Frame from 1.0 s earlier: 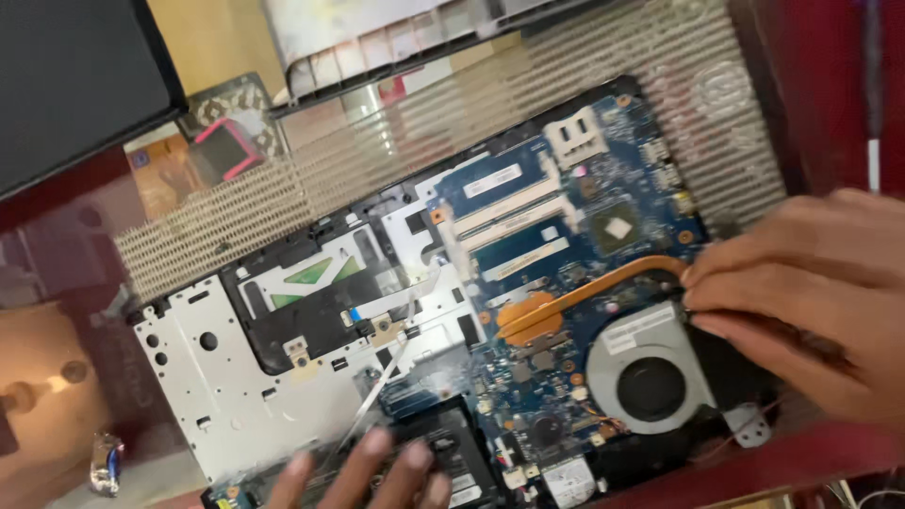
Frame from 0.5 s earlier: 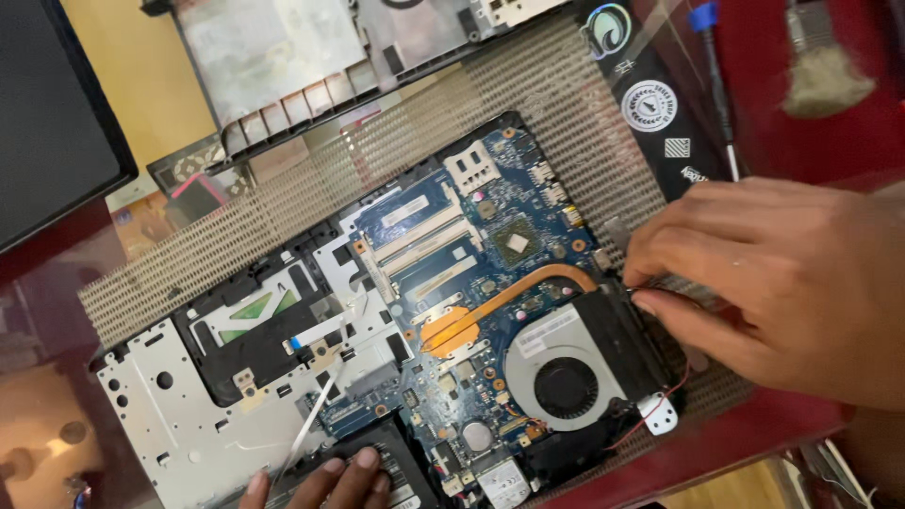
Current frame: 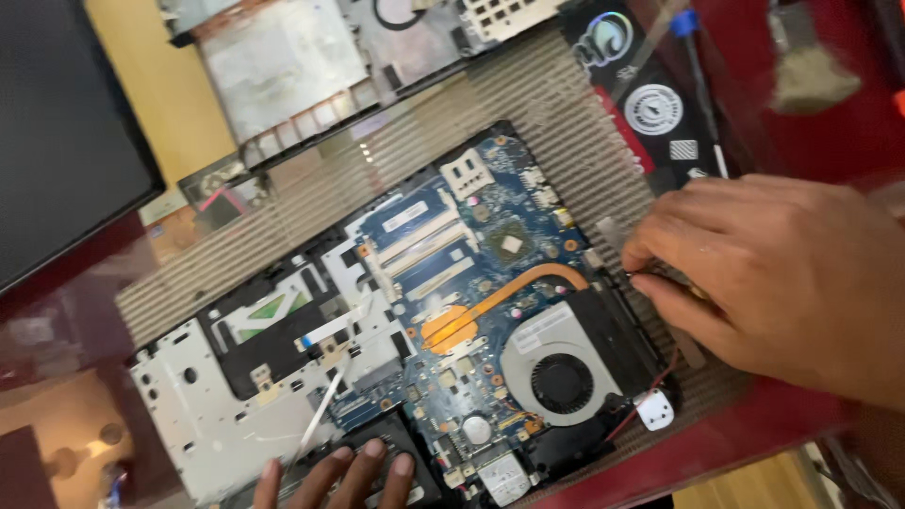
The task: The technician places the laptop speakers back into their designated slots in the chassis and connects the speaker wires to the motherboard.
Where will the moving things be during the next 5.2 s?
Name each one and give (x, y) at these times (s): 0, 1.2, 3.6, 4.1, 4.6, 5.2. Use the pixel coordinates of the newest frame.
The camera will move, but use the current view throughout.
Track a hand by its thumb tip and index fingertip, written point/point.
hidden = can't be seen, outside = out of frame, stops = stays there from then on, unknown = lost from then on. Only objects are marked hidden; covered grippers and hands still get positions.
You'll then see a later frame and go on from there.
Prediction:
red and black speaker wire: (641, 404) hidden hidden outside outside outside
right hand: (633, 287)/(644, 275) (494, 448)/(484, 424) unknown

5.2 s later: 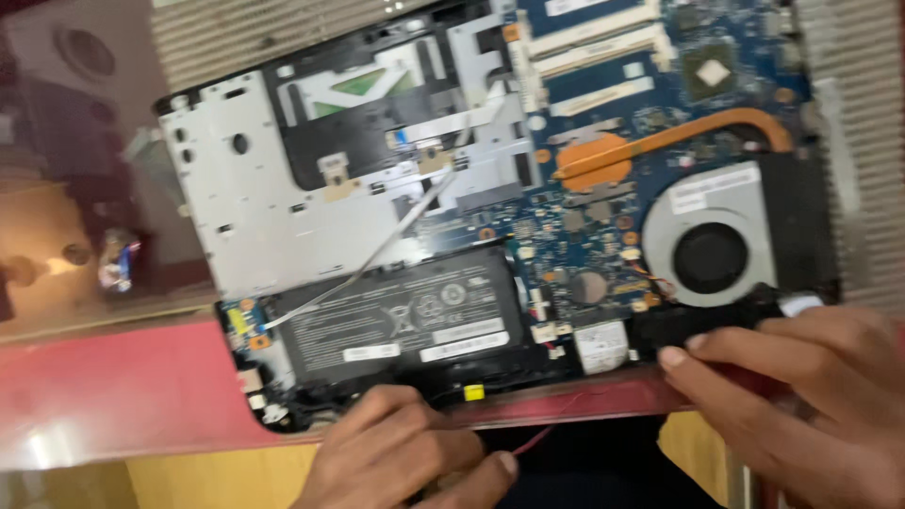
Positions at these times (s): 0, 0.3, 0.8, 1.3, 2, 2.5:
red and black speaker wire: (534, 441) (576, 477) (515, 494) (521, 469) (531, 432) (519, 362)
small piece of tape: hidden hidden hidden (562, 442) (493, 401) (411, 311)
left hand: (519, 458)/(527, 467) outside/(526, 508) outside (398, 430)/(370, 427) (484, 461)/(504, 455) (430, 373)/(423, 374)
right hand: (699, 448)/(667, 368) (664, 430)/(637, 412) (590, 490)/(550, 467) (584, 477)/(552, 450) (532, 481)/(529, 476) outside

